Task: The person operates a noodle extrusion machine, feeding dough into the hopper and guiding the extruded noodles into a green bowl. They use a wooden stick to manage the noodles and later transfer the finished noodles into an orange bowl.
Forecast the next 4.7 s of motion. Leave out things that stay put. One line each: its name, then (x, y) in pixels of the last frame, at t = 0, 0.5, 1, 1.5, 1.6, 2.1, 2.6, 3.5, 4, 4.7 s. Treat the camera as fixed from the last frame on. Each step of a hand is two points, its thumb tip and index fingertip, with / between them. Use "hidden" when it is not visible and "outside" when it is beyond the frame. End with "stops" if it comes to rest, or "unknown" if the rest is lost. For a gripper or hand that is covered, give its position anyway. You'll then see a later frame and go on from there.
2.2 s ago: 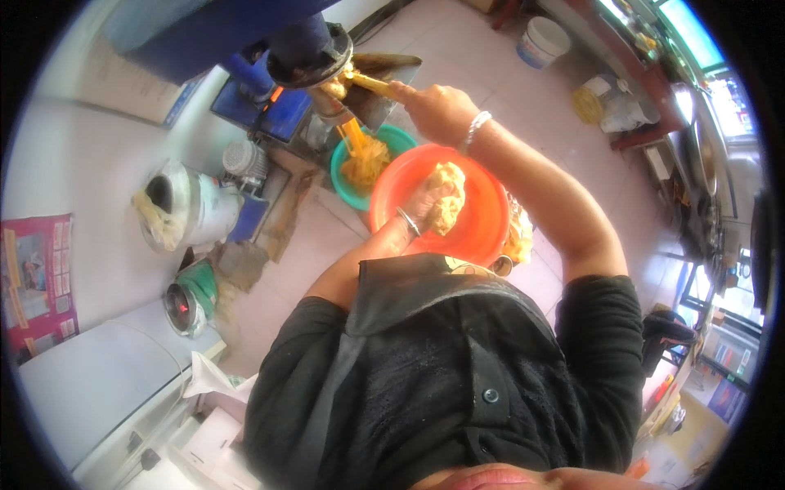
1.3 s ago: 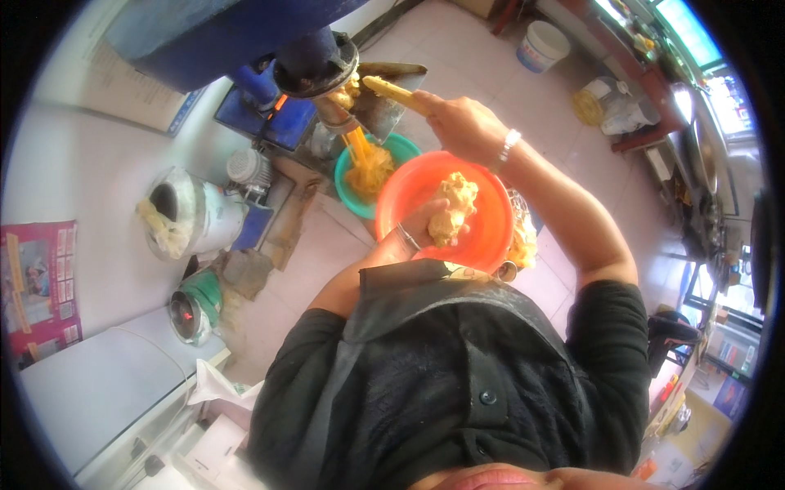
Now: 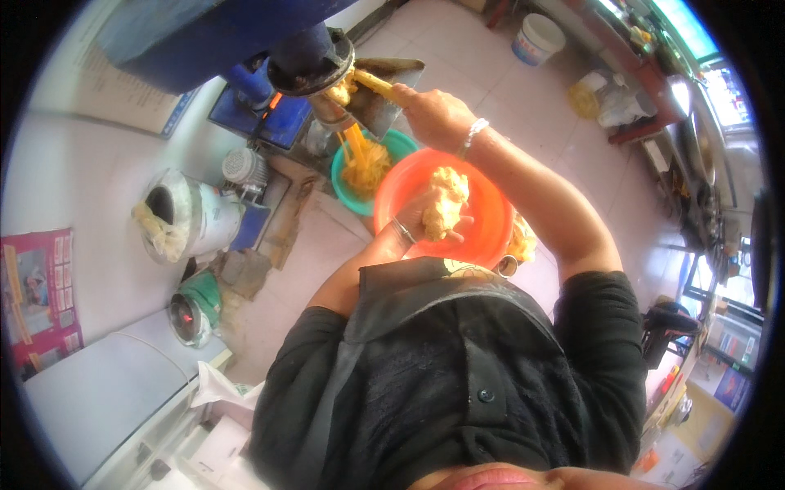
wooden stick: (381, 87) (375, 93) (375, 91) (376, 97) (374, 96) (372, 94) (373, 109) (374, 91) (385, 90) (376, 98)
left hand: (434, 189)/(459, 189) (448, 200)/(456, 196) (440, 183)/(458, 179) (438, 187)/(462, 189) (443, 193)/(461, 192) (449, 201)/(458, 188) (446, 185)/(468, 182) (451, 193)/(461, 176) (432, 176)/(458, 173) (443, 191)/(451, 181)
right hand: (412, 109)/(402, 94) (420, 119)/(394, 90) (402, 115)/(387, 91) (428, 127)/(400, 101) (425, 126)/(400, 100) (416, 122)/(391, 94) (428, 138)/(390, 108) (420, 115)/(388, 92) (429, 114)/(404, 92) (428, 126)/(394, 99)

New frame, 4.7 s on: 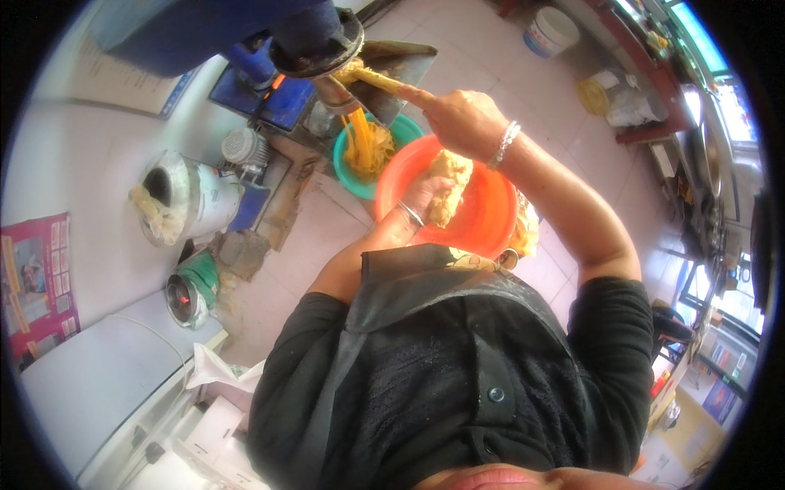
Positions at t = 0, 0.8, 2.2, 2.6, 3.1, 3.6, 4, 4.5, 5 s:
wooden stick: (385, 83) (383, 77) (382, 84) (382, 80) (383, 71) (374, 91) (370, 87) (376, 80) (369, 87)
lump of yellow dough: (449, 187) (455, 195) (453, 190) (454, 187) (457, 194) (417, 180) (425, 181) (434, 184) (441, 187)
left hand: (450, 183)/(458, 172) (456, 179)/(463, 171) (457, 178)/(459, 165) (455, 177)/(463, 167) (456, 175)/(466, 166) (408, 159)/(415, 148) (413, 167)/(431, 159) (421, 176)/(443, 158) (444, 188)/(450, 164)
right hand: (439, 115)/(405, 86) (427, 108)/(397, 80) (430, 114)/(399, 85) (431, 111)/(395, 80) (419, 101)/(384, 72) (422, 121)/(388, 94) (419, 114)/(387, 89) stops

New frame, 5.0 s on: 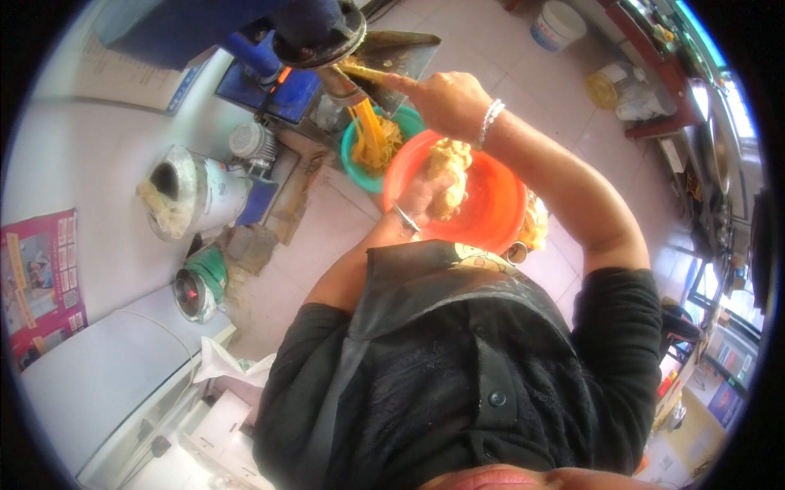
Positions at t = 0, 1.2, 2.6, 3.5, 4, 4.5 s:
wooden stick: (373, 76) (454, 43) (408, 40) (416, 45) (426, 49) (405, 48)
lump of yellow dough: (448, 176) (382, 100) (353, 44) (397, 65) (369, 64) (367, 61)
left hand: (451, 177)/(457, 154) (373, 92)/(380, 85) (403, 61)/(381, 51) (414, 91)/(391, 54) (415, 106)/(382, 68) (416, 100)/(389, 67)
right hand: (424, 98)/(389, 73) (491, 68)/(480, 45) (453, 58)/(415, 36) (468, 56)/(437, 40) (479, 59)/(439, 42) (452, 63)/(416, 41)

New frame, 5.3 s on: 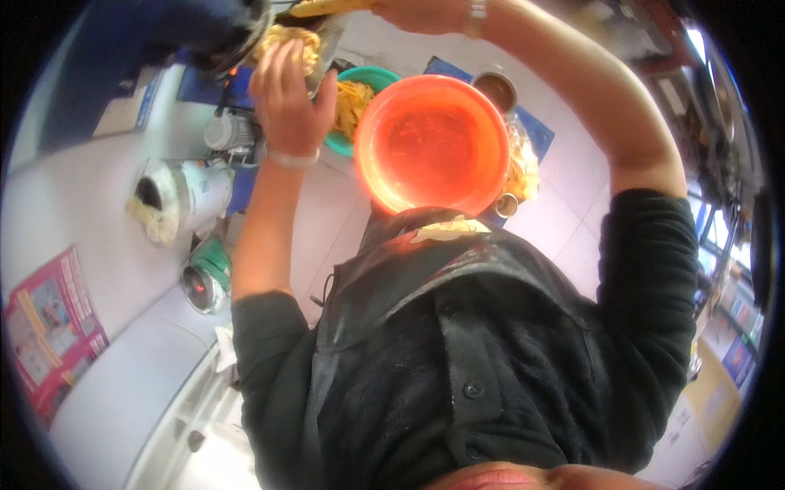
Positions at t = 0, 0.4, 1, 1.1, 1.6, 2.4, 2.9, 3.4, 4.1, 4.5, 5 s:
wooden stick: (334, 6) (481, 91) (496, 101) (489, 82) (464, 50) (328, 39) (327, 24) (311, 27) (309, 17) (305, 24) (315, 22)
lump of yellow dough: (287, 47) (283, 54) (283, 54) (283, 54) (307, 50) (282, 44) (277, 40) (276, 44) (277, 49) (273, 52) (285, 47)
left hand: (340, 76)/(317, 52) (418, 157)/(412, 150) (434, 158)/(441, 155) (420, 136)/(426, 127) (297, 29)/(297, 18) (356, 92)/(316, 55) (358, 63)/(315, 30) (357, 57)/(323, 38) (365, 62)/(324, 29) (362, 62)/(327, 35) (350, 89)/(322, 60)
right hand: (382, 8)/(344, 1) (513, 119)/(503, 94) (525, 134)/(517, 107) (524, 122)/(515, 91) (510, 94)/(495, 56) (405, 59)/(362, 30) (395, 31)/(342, 13) (358, 41)/(346, 25) (378, 23)/(334, 7) (364, 38)/(328, 16) (365, 21)/(329, 14)

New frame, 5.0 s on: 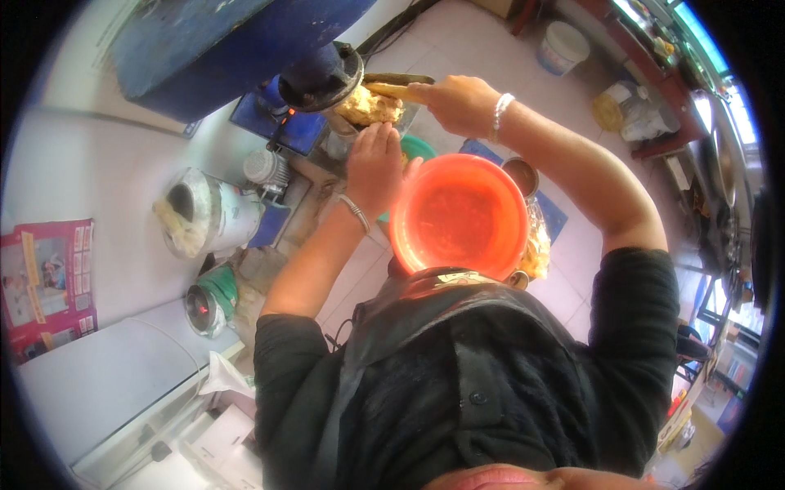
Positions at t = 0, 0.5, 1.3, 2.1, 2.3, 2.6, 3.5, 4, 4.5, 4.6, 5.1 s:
wooden stick: (397, 92) (416, 75) (410, 108) (391, 96) (397, 99) (401, 89) (404, 91) (388, 93) (404, 116) (400, 113) (396, 101)
lump of yellow dough: (368, 107) (361, 97) (368, 92) (358, 97) (358, 93) (356, 101) (359, 97) (356, 98) (361, 101) (360, 98) (359, 94)
left hand: (413, 157)/(397, 127) (423, 127)/(392, 109) (413, 129)/(373, 97) (419, 133)/(387, 100) (418, 130)/(375, 91) (419, 129)/(382, 87) (420, 128)/(391, 105) (419, 129)/(395, 106) (387, 142)/(354, 112) (391, 143)/(357, 110) (410, 140)/(375, 103)
right hand: (437, 102)/(409, 88) (462, 88)/(435, 73) (459, 138)/(433, 107) (431, 127)/(411, 96) (440, 124)/(414, 94) (458, 114)/(430, 87) (447, 112)/(423, 91) (426, 107)/(403, 93) (461, 142)/(427, 111) (457, 140)/(422, 109) (440, 131)/(417, 102)

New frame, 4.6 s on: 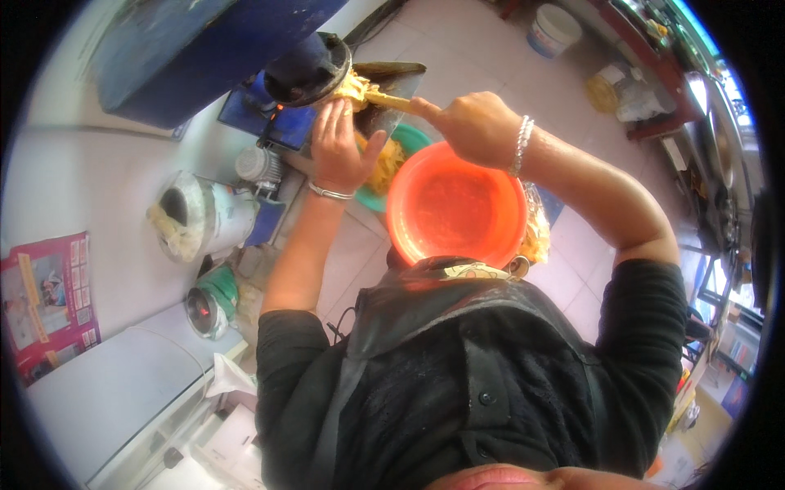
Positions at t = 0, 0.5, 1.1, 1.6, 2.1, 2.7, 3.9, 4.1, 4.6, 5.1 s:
wooden stick: (394, 103) (389, 91) (386, 88) (405, 72) (388, 100) (421, 92) (438, 109) (449, 105) (461, 110) (472, 113)
yellow noodle strand: hidden hidden hidden hidden hidden hidden (365, 208) (327, 77) (348, 61) (344, 63)
left hand: (386, 134)/(348, 102) (405, 130)/(367, 94) (407, 133)/(370, 97) (405, 122)/(370, 94) (343, 125)/(327, 107) (337, 153)/(337, 152) (365, 210)/(372, 209) (325, 108)/(333, 100) (351, 71)/(357, 62) (335, 77)/(335, 74)
right hand: (454, 129)/(417, 98) (436, 120)/(411, 91) (426, 115)/(408, 89) (446, 90)/(424, 73) (440, 122)/(407, 93) (462, 111)/(441, 90) (489, 132)/(467, 106) (498, 136)/(479, 105) (502, 140)/(488, 110) (507, 143)/(493, 115)

